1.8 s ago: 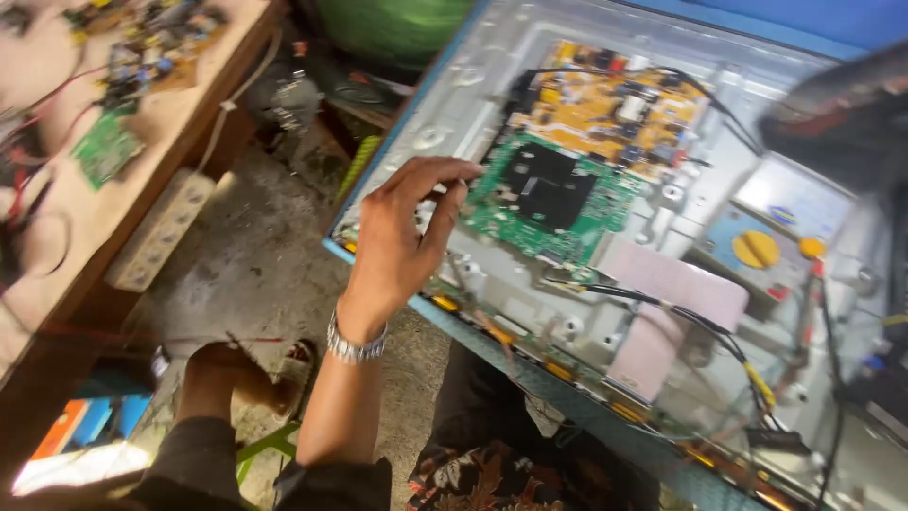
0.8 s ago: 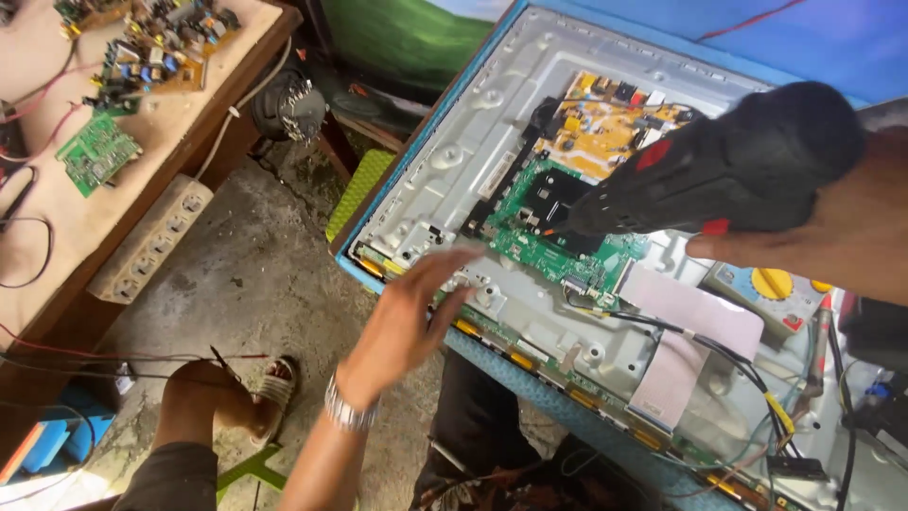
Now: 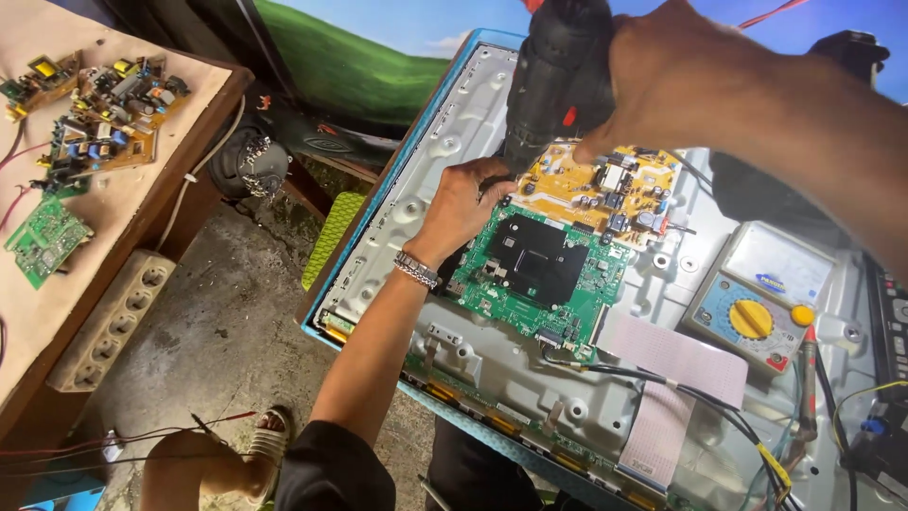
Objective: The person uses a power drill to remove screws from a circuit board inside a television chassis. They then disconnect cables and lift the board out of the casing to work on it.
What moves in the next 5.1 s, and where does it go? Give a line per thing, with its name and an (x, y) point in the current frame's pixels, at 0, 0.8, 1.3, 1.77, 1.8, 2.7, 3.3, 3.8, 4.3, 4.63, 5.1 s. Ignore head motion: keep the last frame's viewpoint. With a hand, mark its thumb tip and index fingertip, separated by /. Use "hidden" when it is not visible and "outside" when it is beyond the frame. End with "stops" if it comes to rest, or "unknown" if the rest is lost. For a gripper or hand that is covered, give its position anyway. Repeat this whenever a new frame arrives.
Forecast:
black cordless drill: (560, 74) (548, 59) (542, 73) (539, 78) (539, 77) (542, 71) (532, 81) (519, 84) (529, 82) (546, 70) (560, 77)
right hand: (577, 164)/(613, 100) (586, 137)/(624, 84) (574, 148)/(602, 86) (570, 143)/(601, 77) (572, 142)/(601, 73) (567, 133)/(614, 60) (570, 131)/(601, 73) (560, 134)/(587, 70) (560, 142)/(598, 61) (562, 132)/(617, 57) (588, 139)/(626, 71)

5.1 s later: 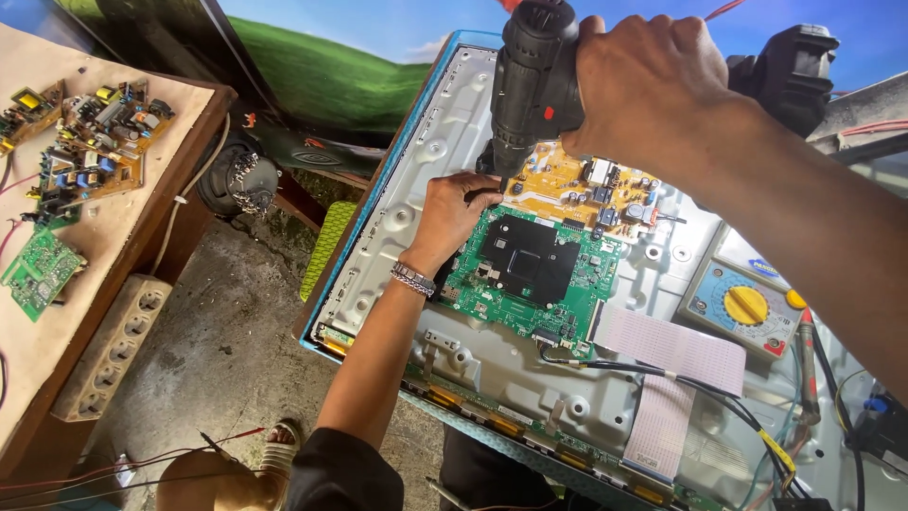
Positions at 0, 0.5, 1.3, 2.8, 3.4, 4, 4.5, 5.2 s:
black cordless drill: (536, 78) (526, 77) (543, 77) (609, 92) outside outside outside (697, 128)
left hand: (502, 198)/(502, 184) (500, 192)/(495, 178) (499, 193)/(499, 180) (519, 228)/(523, 200) (869, 376)/(879, 359) outside outside (592, 228)/(598, 215)
right hand: (569, 138)/(602, 68) (554, 137)/(593, 65) (569, 138)/(610, 72) (624, 165)/(689, 76) outside outside unknown

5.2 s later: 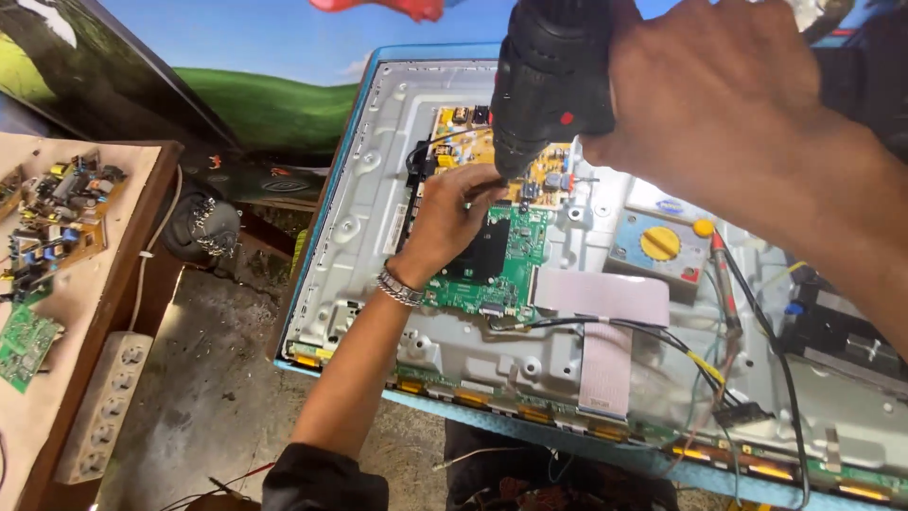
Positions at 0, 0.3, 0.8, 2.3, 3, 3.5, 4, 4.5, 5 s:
black cordless drill: (553, 78) (539, 87) (548, 84) (544, 91) outside (872, 106) (827, 102) (566, 89) (553, 96)
left hand: (505, 190)/(508, 177) (518, 197)/(521, 177) (533, 195)/(533, 176) (520, 188)/(525, 171) (685, 228)/(691, 206) (863, 344)/outside (620, 203)/(634, 171) (535, 191)/(535, 175) (529, 195)/(532, 169)
right hand: (589, 143)/(631, 58) (574, 134)/(600, 65) (586, 132)/(610, 65) (584, 140)/(609, 64) (900, 187)/outside unknown

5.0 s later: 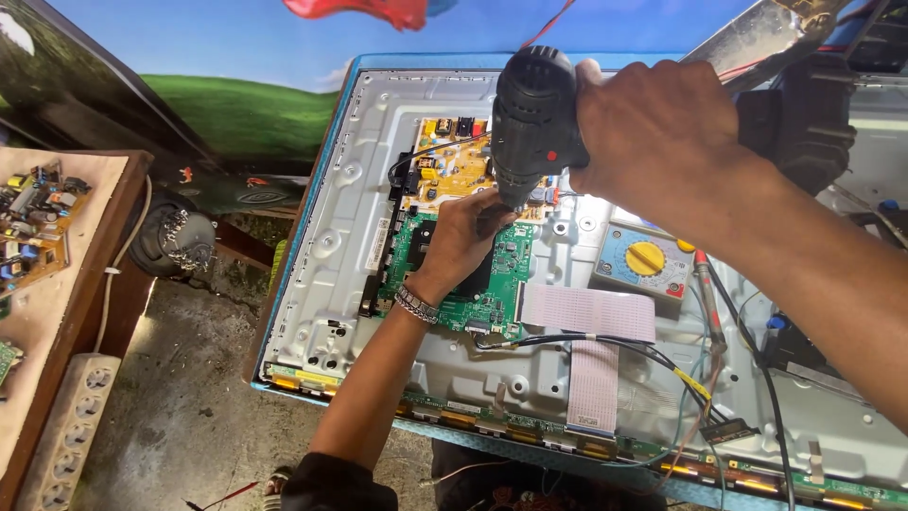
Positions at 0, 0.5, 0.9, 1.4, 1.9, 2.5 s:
black cordless drill: (538, 122) (537, 122) (528, 117) (544, 111) (614, 106) outside
left hand: (514, 218)/(517, 193) (517, 220)/(519, 198) (514, 219)/(517, 197) (512, 218)/(512, 200) (530, 232)/(526, 199) (816, 340)/(804, 332)
right hand: (576, 175)/(600, 104) (576, 173)/(606, 116) (573, 168)/(596, 105) (588, 165)/(613, 121) (642, 176)/(689, 97) outside

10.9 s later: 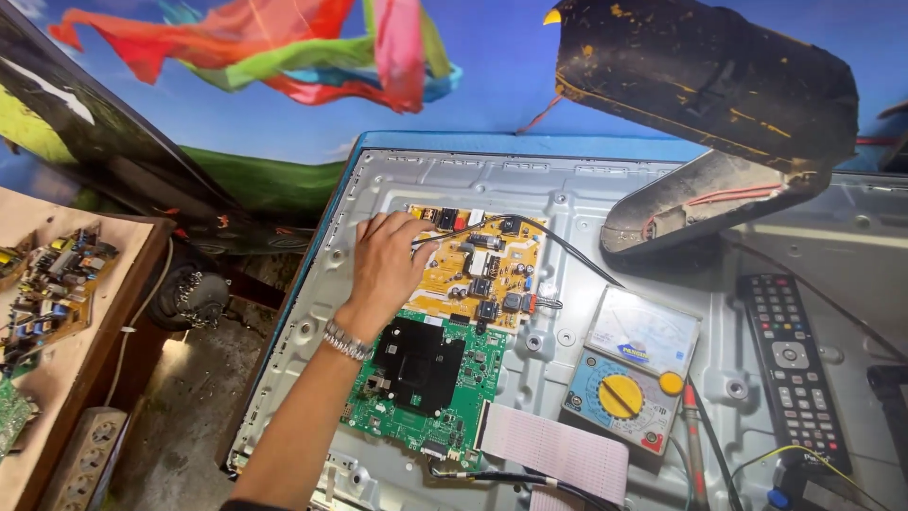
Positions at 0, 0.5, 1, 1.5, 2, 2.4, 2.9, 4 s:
black test probe lead: (482, 223) (492, 212) (485, 215) (473, 228) (462, 229) stops
left hand: (434, 246)/(432, 231) (435, 224)/(438, 217) (452, 236)/(445, 232) (378, 270)/(383, 246) (368, 257)/(374, 248) (379, 242)/(394, 233) (382, 236)/(394, 223) (383, 239)/(389, 229)

